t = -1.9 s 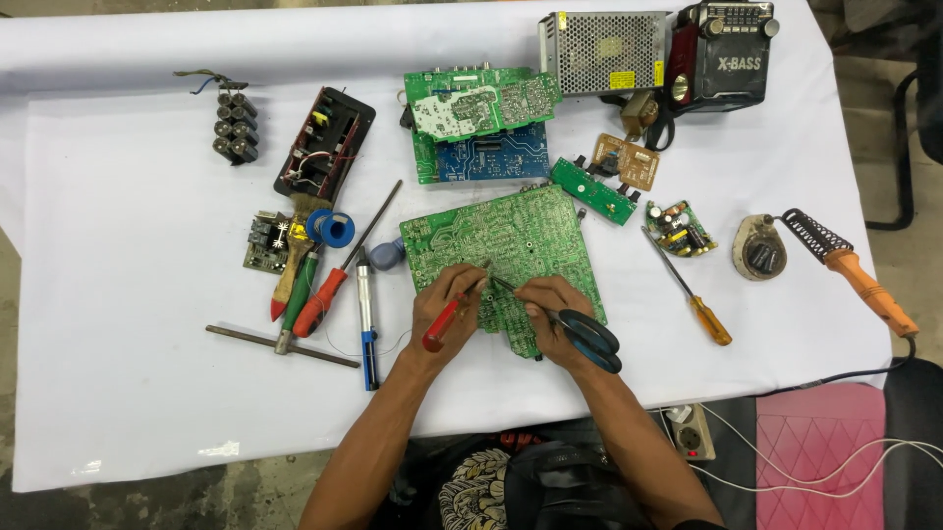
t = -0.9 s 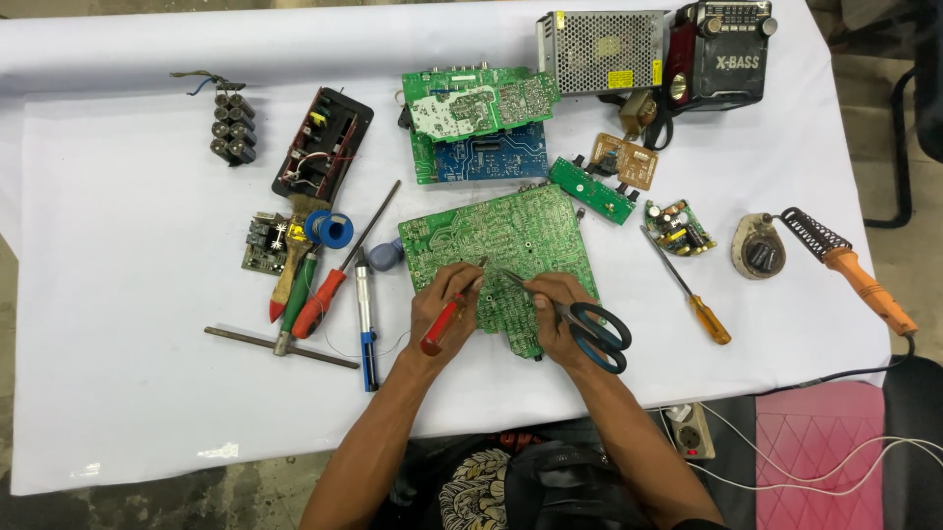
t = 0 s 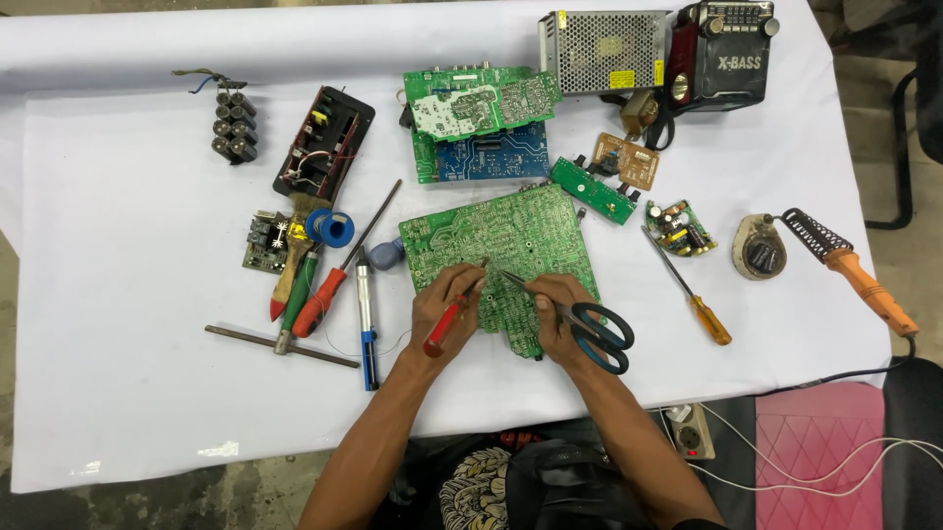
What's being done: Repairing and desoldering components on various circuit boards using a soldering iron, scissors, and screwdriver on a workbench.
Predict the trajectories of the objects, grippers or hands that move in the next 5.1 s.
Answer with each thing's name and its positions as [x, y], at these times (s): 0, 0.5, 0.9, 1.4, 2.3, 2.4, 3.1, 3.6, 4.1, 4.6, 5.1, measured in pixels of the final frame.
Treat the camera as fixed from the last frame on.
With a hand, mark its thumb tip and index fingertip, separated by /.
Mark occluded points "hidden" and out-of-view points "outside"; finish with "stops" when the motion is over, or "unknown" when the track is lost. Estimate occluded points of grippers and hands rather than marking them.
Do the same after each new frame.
scissors with black and blue handles: [566, 312] [563, 311] [559, 313] [561, 312] [567, 306] [568, 304] [572, 302] [563, 300] [550, 314] [545, 315] [557, 303]
right hand: [541, 293]/[526, 285] [541, 292]/[523, 284] [534, 298]/[517, 293] [537, 295]/[522, 287] [546, 286]/[531, 275] [547, 284]/[531, 275] [552, 280]/[538, 269] [543, 279]/[529, 266] [522, 289]/[513, 275] [521, 293]/[511, 278] [533, 281]/[523, 266]

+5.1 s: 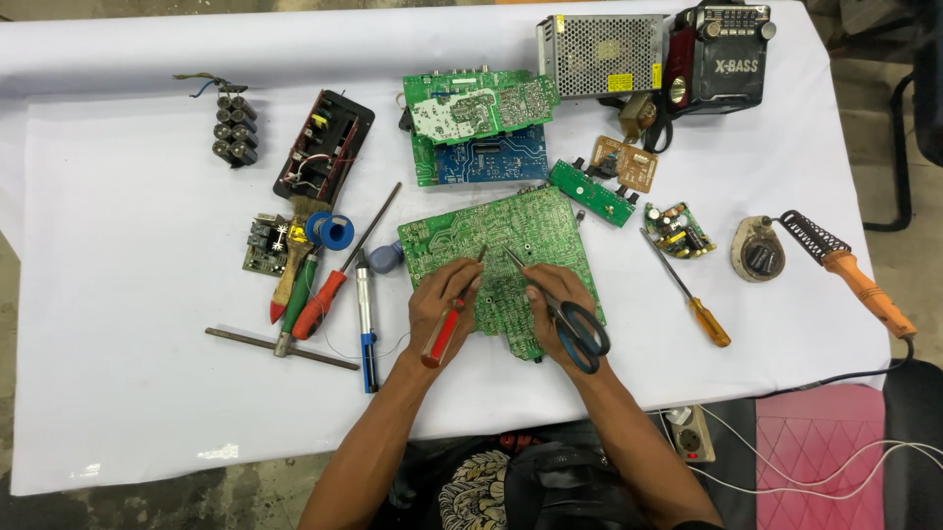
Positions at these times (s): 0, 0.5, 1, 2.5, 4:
screwdriver with translucent red handle: [454, 309] [455, 309] [455, 310] [453, 307] [369, 280]
scissors with black and blue handles: [556, 305] [547, 310] [550, 308] [550, 308] [644, 298]
left hand: [479, 275]/[483, 266] [482, 274]/[487, 265] [481, 275]/[485, 266] [484, 276]/[487, 265] [379, 328]/[375, 341]
right hand: [531, 283]/[522, 268] [522, 290]/[511, 277] [527, 288]/[515, 274] [526, 288]/[517, 275] [648, 281]/[630, 278]

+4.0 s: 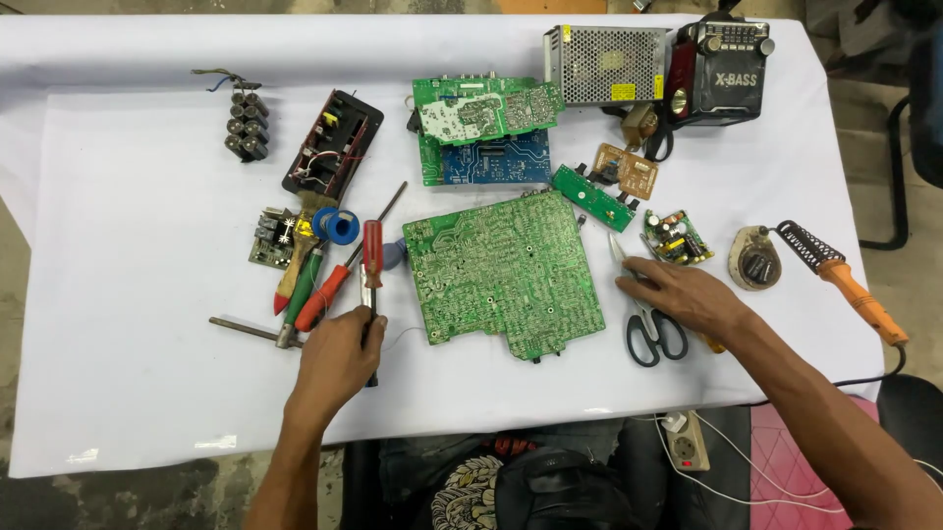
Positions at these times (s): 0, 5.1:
screwdriver with translucent red handle: [373, 274] [370, 314]
left hand: [380, 321]/[376, 335] outside

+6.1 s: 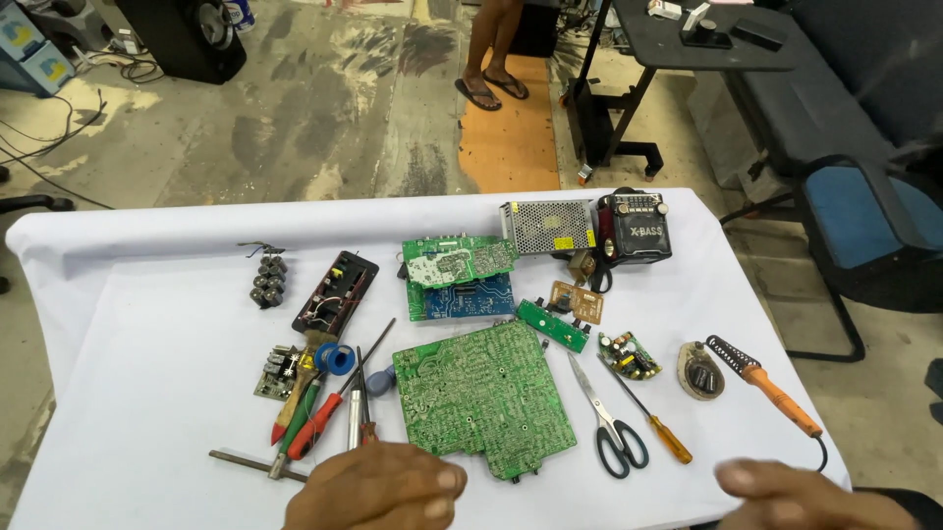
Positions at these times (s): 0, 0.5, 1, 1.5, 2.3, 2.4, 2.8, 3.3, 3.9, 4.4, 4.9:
screwdriver with translucent red handle: [367, 423] [367, 423] [367, 423] [361, 419] [335, 443] [338, 442] [428, 394] [448, 379] [451, 385] [453, 395] [442, 395]
scissors with black and blue handles: [603, 417] [603, 417] [603, 417] [607, 414] [587, 410] [593, 407] [575, 386] [525, 369] [545, 377] [544, 388] [542, 392]
left hand: [469, 525]/[454, 496] [417, 425]/[410, 417] [409, 436]/[391, 427] [366, 437]/[363, 428] [337, 458]/[310, 439] [332, 454]/[313, 442] [435, 407]/[415, 389] [466, 382]/[449, 364] [477, 385]/[465, 361] [475, 397]/[471, 379] [471, 396]/[466, 381]
right hand: [773, 527]/[739, 468] [603, 447]/[610, 426] [615, 451]/[626, 426] [618, 455]/[630, 442] [614, 440]/[625, 416] [620, 435]/[633, 408] [610, 405]/[628, 365] [525, 366]/[526, 330] [526, 369]/[514, 367] [521, 378]/[512, 353] [519, 382]/[512, 358]

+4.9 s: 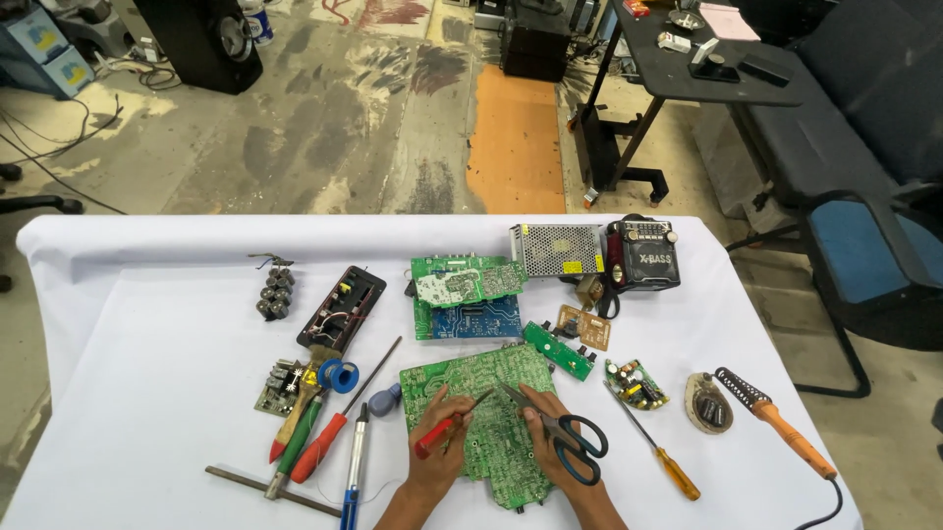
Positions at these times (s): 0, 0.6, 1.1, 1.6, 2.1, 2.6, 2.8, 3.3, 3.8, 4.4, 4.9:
right hand: [524, 409]/[517, 384] [520, 405]/[511, 379] [520, 408]/[514, 382] [521, 410]/[516, 384] [522, 409]/[517, 393] [525, 411]/[517, 398] [527, 411]/[517, 397] [518, 417]/[506, 403] [518, 418]/[507, 403] [511, 422]/[506, 408] [522, 410]/[514, 400]

